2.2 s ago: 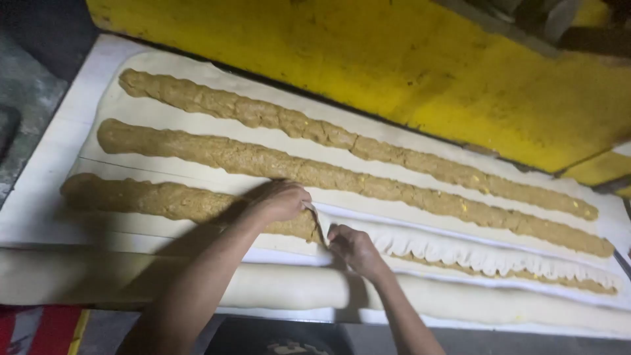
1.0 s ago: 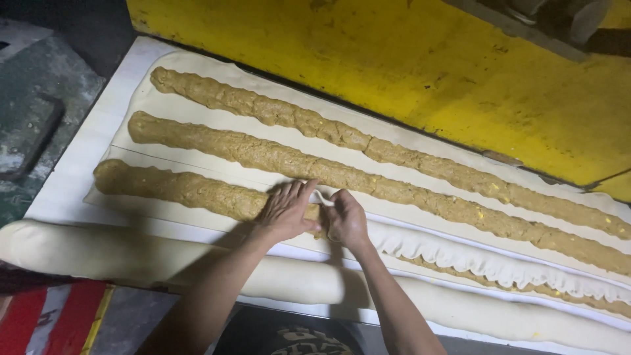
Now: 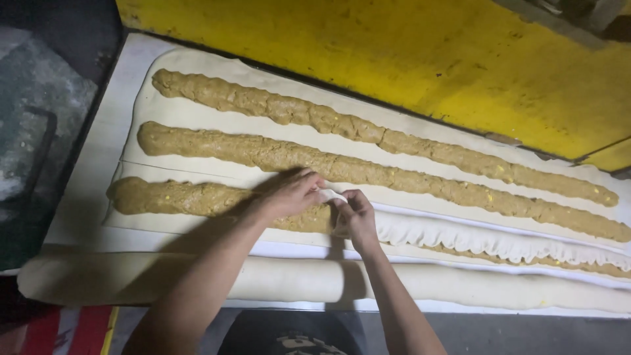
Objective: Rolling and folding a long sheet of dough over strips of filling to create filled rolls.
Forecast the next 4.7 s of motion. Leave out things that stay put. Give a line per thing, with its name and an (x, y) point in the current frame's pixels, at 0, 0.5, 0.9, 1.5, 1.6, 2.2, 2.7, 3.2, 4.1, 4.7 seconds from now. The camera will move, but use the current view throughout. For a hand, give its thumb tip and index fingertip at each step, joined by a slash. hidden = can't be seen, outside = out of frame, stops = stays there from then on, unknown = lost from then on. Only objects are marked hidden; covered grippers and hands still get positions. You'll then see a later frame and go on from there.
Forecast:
long dough strip with brown filling: (377, 227) (382, 228) (391, 231) (365, 228) (366, 230) (370, 227) (362, 225) (358, 228) (348, 228) (342, 223)
left hand: (316, 197)/(314, 192) (329, 230)/(326, 189) (307, 202)/(317, 196) (294, 195)/(303, 199) (294, 195)/(301, 197) (304, 183)/(308, 185) (303, 208)/(304, 177) (269, 184)/(276, 189) (263, 180)/(263, 184) (260, 176)/(271, 180)
right hand: (334, 200)/(336, 201) (333, 204)/(341, 201) (334, 240)/(327, 230) (321, 259)/(315, 245) (319, 237)/(320, 226) (308, 195)/(313, 191) (312, 194)/(315, 191) (303, 236)/(300, 231) (273, 198)/(281, 188) (272, 190)/(282, 186)

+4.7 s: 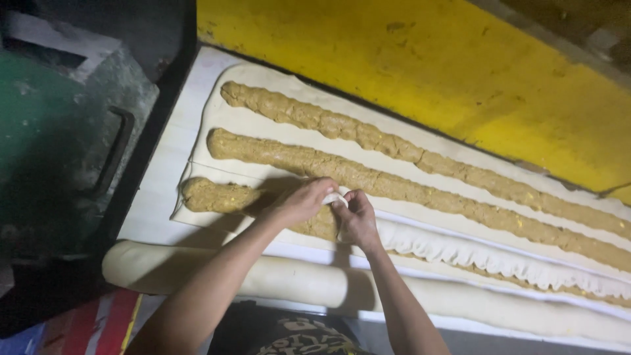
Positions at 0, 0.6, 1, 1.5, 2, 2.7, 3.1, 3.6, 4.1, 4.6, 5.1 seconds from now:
long dough strip with brown filling: (399, 241) (402, 245) (401, 242) (401, 244) (393, 246) (383, 246) (402, 247) (408, 245) (377, 234) (382, 240) (375, 240)
left hand: (327, 192)/(334, 196) (305, 197)/(309, 202) (306, 195)/(306, 194) (299, 200)/(305, 186) (289, 190)/(287, 196) (286, 177)/(284, 182) (282, 196)/(283, 191) (270, 188)/(274, 193) (271, 183)/(273, 187) (267, 174)/(269, 176) (259, 223)/(263, 178)
right hand: (330, 204)/(339, 201) (325, 244)/(325, 237) (313, 200)/(318, 197) (312, 203)/(319, 200) (296, 238)/(296, 231) (280, 206)/(292, 195) (304, 213)/(302, 214) (284, 233)/(289, 227) (272, 202)/(286, 188) (263, 197)/(271, 189) (277, 196)/(279, 190)

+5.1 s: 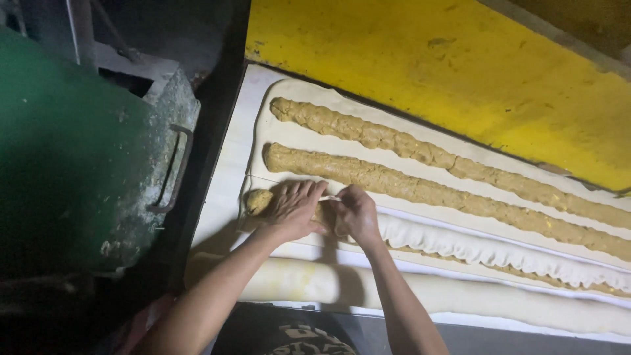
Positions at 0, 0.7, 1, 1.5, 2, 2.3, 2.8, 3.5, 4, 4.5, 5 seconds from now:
long dough strip with brown filling: (439, 244) (433, 244) (435, 244) (437, 244) (432, 244) (429, 243) (429, 244) (424, 241) (421, 241) (418, 242) (411, 241)
left hand: (324, 230)/(326, 188) (313, 188)/(313, 194) (308, 192)/(311, 184) (312, 211)/(313, 183) (296, 212)/(301, 199) (292, 187)/(291, 194) (283, 193)/(285, 190) (275, 207)/(285, 165) (272, 185)/(275, 184) (262, 183)/(260, 174) (258, 183)/(251, 155)
right hand: (335, 204)/(338, 197) (326, 217)/(324, 218) (320, 197)/(323, 193) (315, 195)/(320, 193) (317, 224)/(305, 214) (300, 228)/(309, 222) (300, 196)/(304, 192) (297, 220)/(297, 216) (278, 223)/(283, 216) (268, 192)/(269, 171) (255, 190)/(256, 174)

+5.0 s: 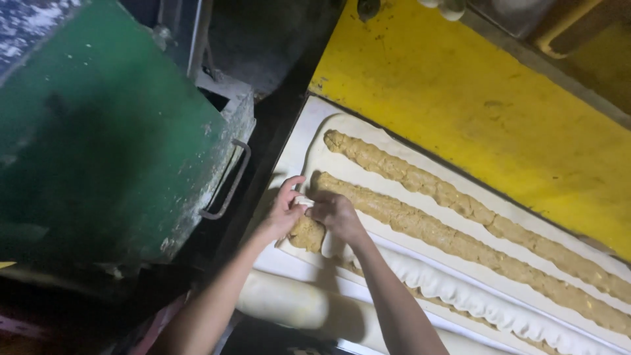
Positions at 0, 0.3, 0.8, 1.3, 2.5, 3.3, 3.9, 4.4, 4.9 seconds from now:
long dough strip with brown filling: (454, 295) (445, 292) (444, 294) (454, 300) (460, 300) (464, 303) (466, 306) (465, 308) (479, 301)
left hand: (305, 207)/(303, 179) (299, 211)/(296, 184) (303, 209)/(298, 198) (316, 211)/(312, 178) (326, 215)/(334, 216) (307, 240)/(313, 230) (305, 254)/(310, 253) (284, 274)/(316, 255) (328, 242)/(301, 212)
right hand: (306, 214)/(308, 199) (312, 202)/(316, 196) (305, 197)/(305, 192) (299, 197)/(306, 171) (320, 229)/(335, 214) (330, 254)/(325, 252) (321, 248)/(319, 242) (309, 255)/(318, 220) (304, 240)/(309, 211)

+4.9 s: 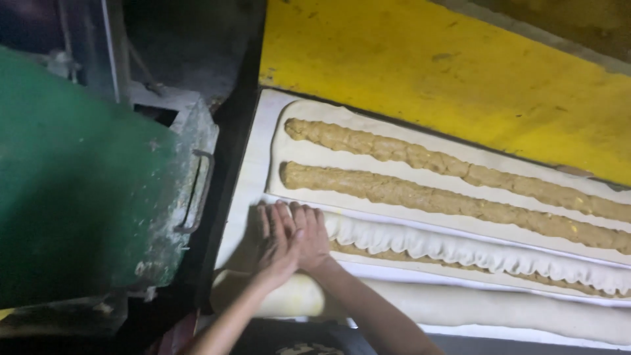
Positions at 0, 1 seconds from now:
long dough strip with brown filling: (454, 253) (478, 258)
left hand: (300, 230)/(270, 207) (365, 271)/(388, 220)
right hand: (281, 233)/(279, 205) (413, 274)/(407, 224)

